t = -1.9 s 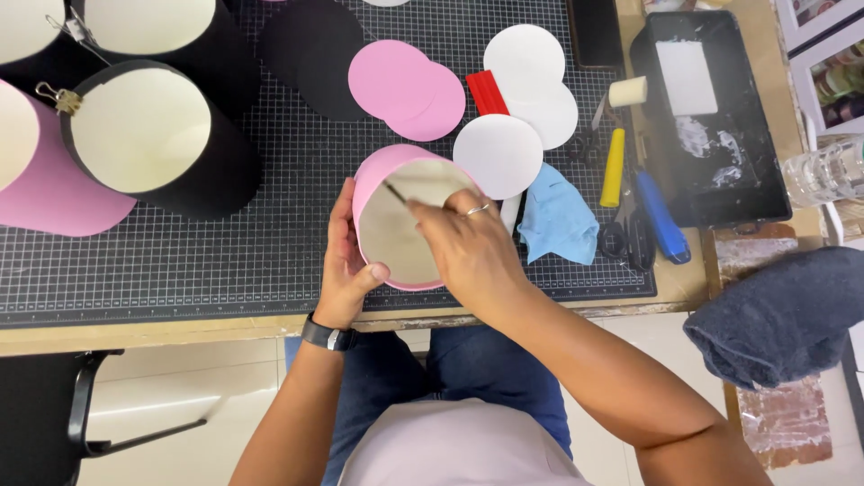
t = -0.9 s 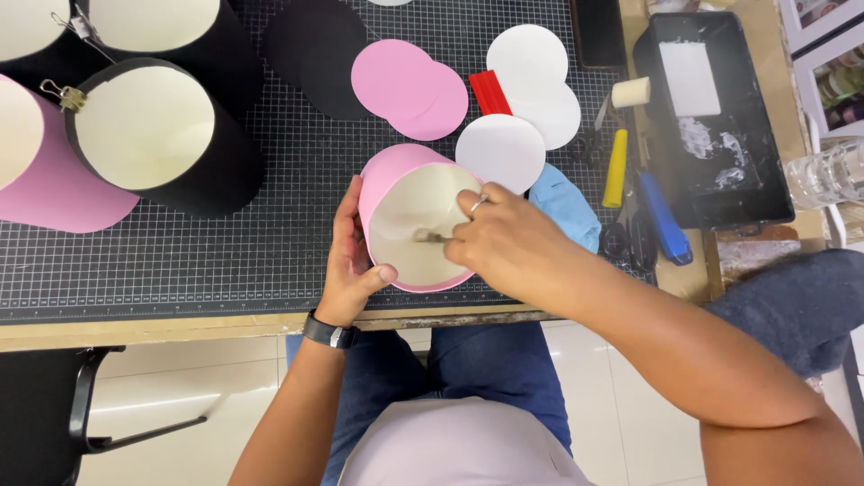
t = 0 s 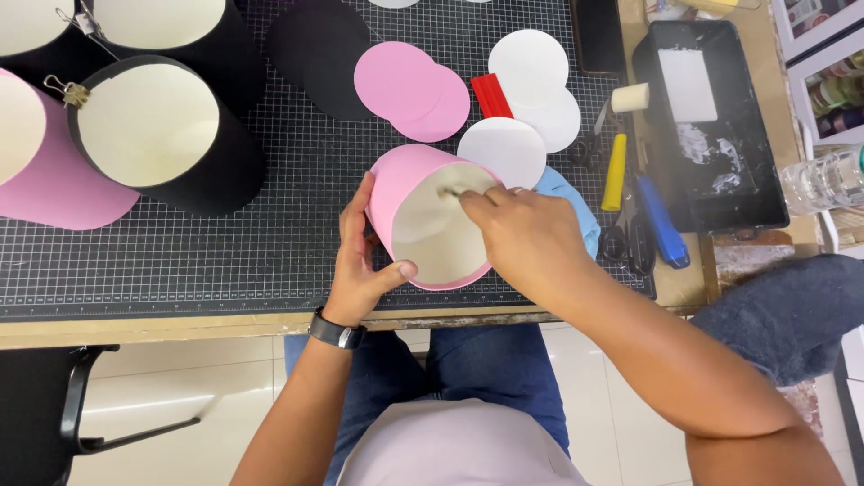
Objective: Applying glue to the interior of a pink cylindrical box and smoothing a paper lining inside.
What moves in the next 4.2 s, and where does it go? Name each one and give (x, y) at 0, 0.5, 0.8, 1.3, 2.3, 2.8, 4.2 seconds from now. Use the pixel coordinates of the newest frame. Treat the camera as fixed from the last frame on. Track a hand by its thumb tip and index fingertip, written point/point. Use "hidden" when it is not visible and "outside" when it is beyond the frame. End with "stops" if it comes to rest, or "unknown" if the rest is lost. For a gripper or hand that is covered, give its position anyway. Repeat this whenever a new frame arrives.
wooden glue brush: (455, 194) (456, 190) (459, 187) (438, 233) (428, 204) (409, 234) (443, 230)
right hand: (490, 213)/(469, 208) (488, 214)/(470, 207) (494, 209)/(475, 202) (474, 239)/(454, 244) (467, 225)/(443, 216) (438, 251)/(418, 249) (468, 235)/(458, 236)

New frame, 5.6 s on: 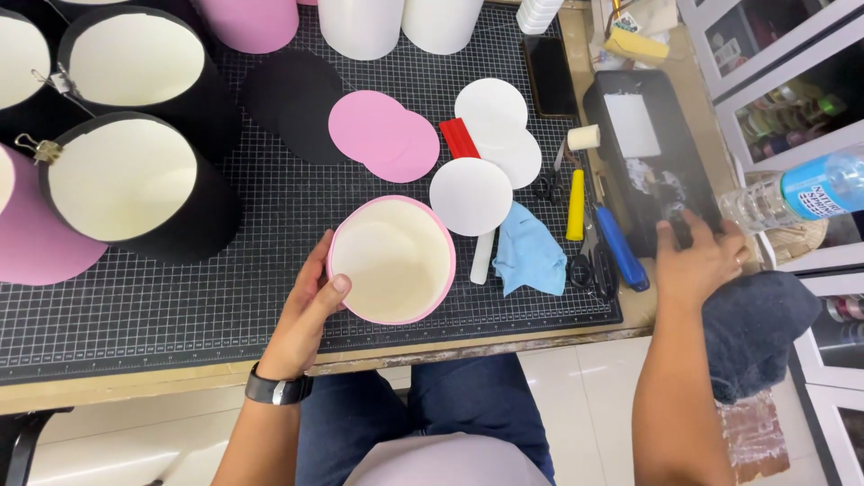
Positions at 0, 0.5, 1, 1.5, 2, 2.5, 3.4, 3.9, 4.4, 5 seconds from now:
pink cylindrical box: (391, 261) (399, 269) (382, 280) (382, 280) (382, 280) (382, 280) (369, 265) (376, 261) stops
white paper disc: (471, 196) (469, 193) (508, 158) (376, 211) (282, 180) (253, 174) (329, 254) (343, 251) stops
left hand: (340, 280)/(329, 236) (349, 277)/(344, 239) (312, 247)/(285, 205) (342, 253)/(346, 228) (304, 212)/(264, 158) (293, 209)/(210, 139) (324, 254)/(317, 229) (325, 254)/(320, 229) (330, 254)/(327, 229) (330, 253)/(327, 230)
right hand: (664, 225)/(687, 212) (491, 178)/(516, 175) (561, 181)/(578, 170) (458, 197)/(475, 174) (337, 221)/(341, 189) (322, 226)/(316, 191) (381, 256)/(385, 262) (393, 273)/(392, 276) (394, 277)/(395, 282) (382, 270)/(391, 281)

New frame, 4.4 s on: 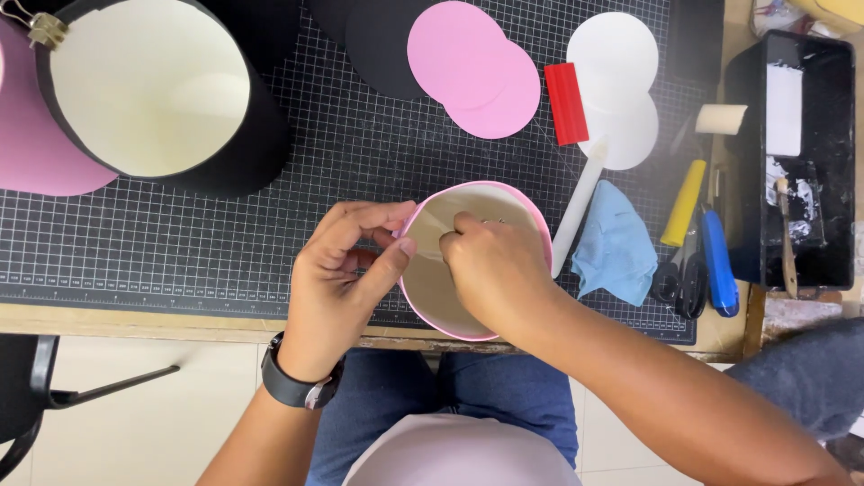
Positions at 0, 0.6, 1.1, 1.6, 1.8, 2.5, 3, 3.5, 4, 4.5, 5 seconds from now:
white paper disc: (432, 238) (430, 236) (428, 237) (433, 237) (430, 241) (455, 228) (443, 241) (438, 254) stops
right hand: (466, 262)/(464, 267) (454, 253)/(462, 267) (452, 253)/(461, 265) (458, 255)/(468, 267) (451, 257)/(458, 268) (433, 300)/(450, 292) (485, 267)/(474, 271) (481, 279)/(490, 287) (507, 308)/(500, 308) (508, 309)/(498, 303) (497, 310)/(494, 303)

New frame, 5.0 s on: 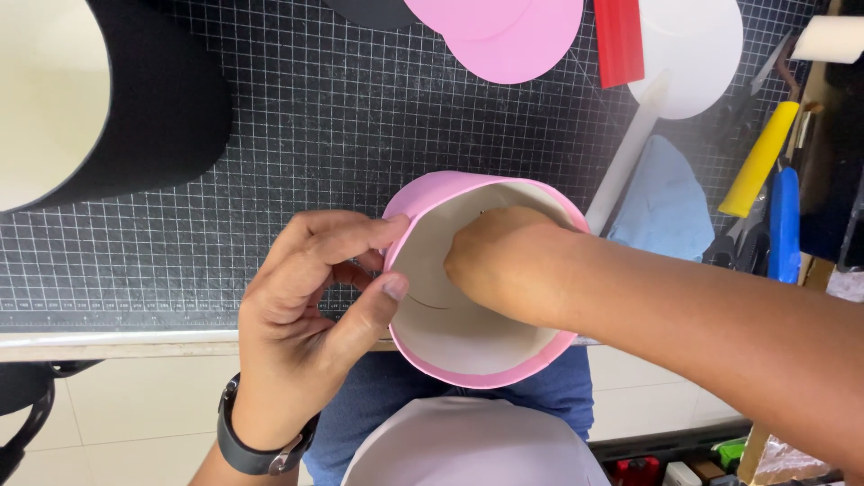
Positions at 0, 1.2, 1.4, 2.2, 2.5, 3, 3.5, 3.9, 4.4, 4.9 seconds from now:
pink cylindrical box: (486, 278) (483, 287) (484, 290) (478, 312) (478, 314) (478, 314) (476, 317) (482, 338) (484, 327) (481, 318)
white paper disc: (435, 254) (435, 253) (436, 253) (442, 255) (435, 265) (433, 270) (441, 320) (441, 320) hidden hidden
light blue cloth: (661, 203) (661, 203) (661, 203) (661, 203) (661, 203) (661, 203) (661, 203) (646, 223) (480, 290) (534, 207)
left hand: (399, 281)/(396, 233) (396, 281)/(397, 236) (396, 280)/(397, 240) (390, 292)/(398, 242) (391, 291)/(400, 243) (391, 291)/(396, 244) (386, 293)/(398, 245) (390, 292)/(399, 235) (429, 251)/(469, 205) (421, 240)/(467, 199)
right hand: (514, 319)/(509, 303) (514, 306)/(506, 288) (510, 305)/(504, 285) (475, 263)/(460, 217) (469, 273)/(440, 215) (455, 261)/(433, 220) (498, 323)/(449, 290) (622, 232)/(660, 180) (544, 318)/(498, 311) (432, 248)/(426, 241)

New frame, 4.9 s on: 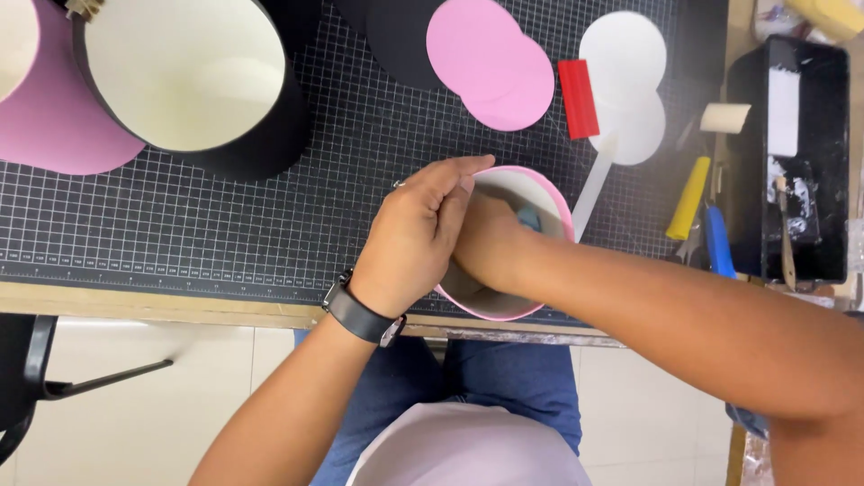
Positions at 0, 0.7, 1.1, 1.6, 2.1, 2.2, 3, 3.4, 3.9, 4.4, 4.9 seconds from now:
light blue cloth: (527, 219) (471, 280) (468, 190) (440, 234) (460, 201) (460, 201) (460, 226) (473, 196) (469, 192) (455, 279) (524, 222)
right hand: (447, 248)/(440, 247) (466, 262)/(464, 272) (463, 238)/(451, 212) (447, 257)/(442, 260) (450, 227)/(447, 225) (438, 234)/(438, 240) (456, 257)/(470, 267) (477, 240)/(485, 246) (472, 236)/(471, 230) (451, 248)/(460, 257) (475, 237)/(486, 236)

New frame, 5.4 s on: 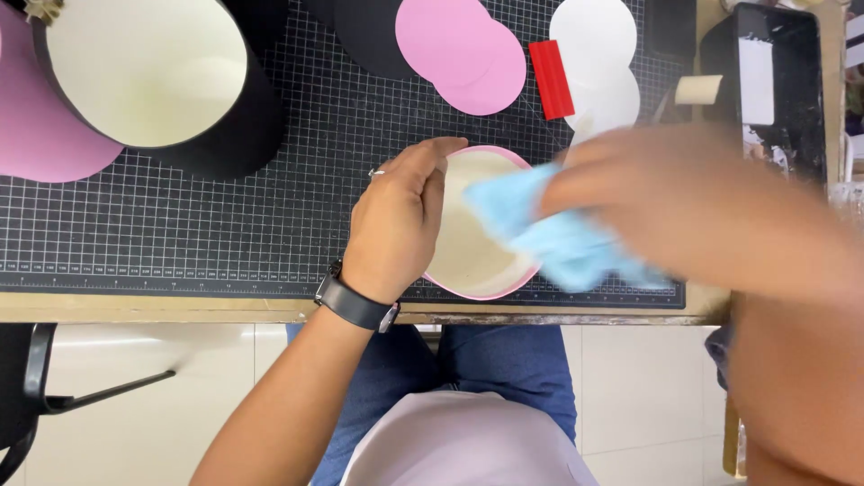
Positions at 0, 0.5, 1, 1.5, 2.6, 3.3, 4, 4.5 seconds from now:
light blue cloth: (553, 227) (653, 149) (466, 187) (464, 187) (434, 251) (439, 259) (444, 267) (671, 163)
left hand: (429, 175)/(461, 152) (421, 187)/(436, 156) (449, 159)/(475, 138) (449, 160)/(478, 139) (450, 159)/(484, 140) (447, 159)/(478, 140) stops
right hand: (626, 204)/(547, 233) (717, 155)/(673, 130) (470, 227)/(467, 226) (463, 232)/(466, 244) (445, 246)/(455, 254) (450, 217)/(454, 222) (459, 254)/(467, 256) (683, 199)/(691, 159)

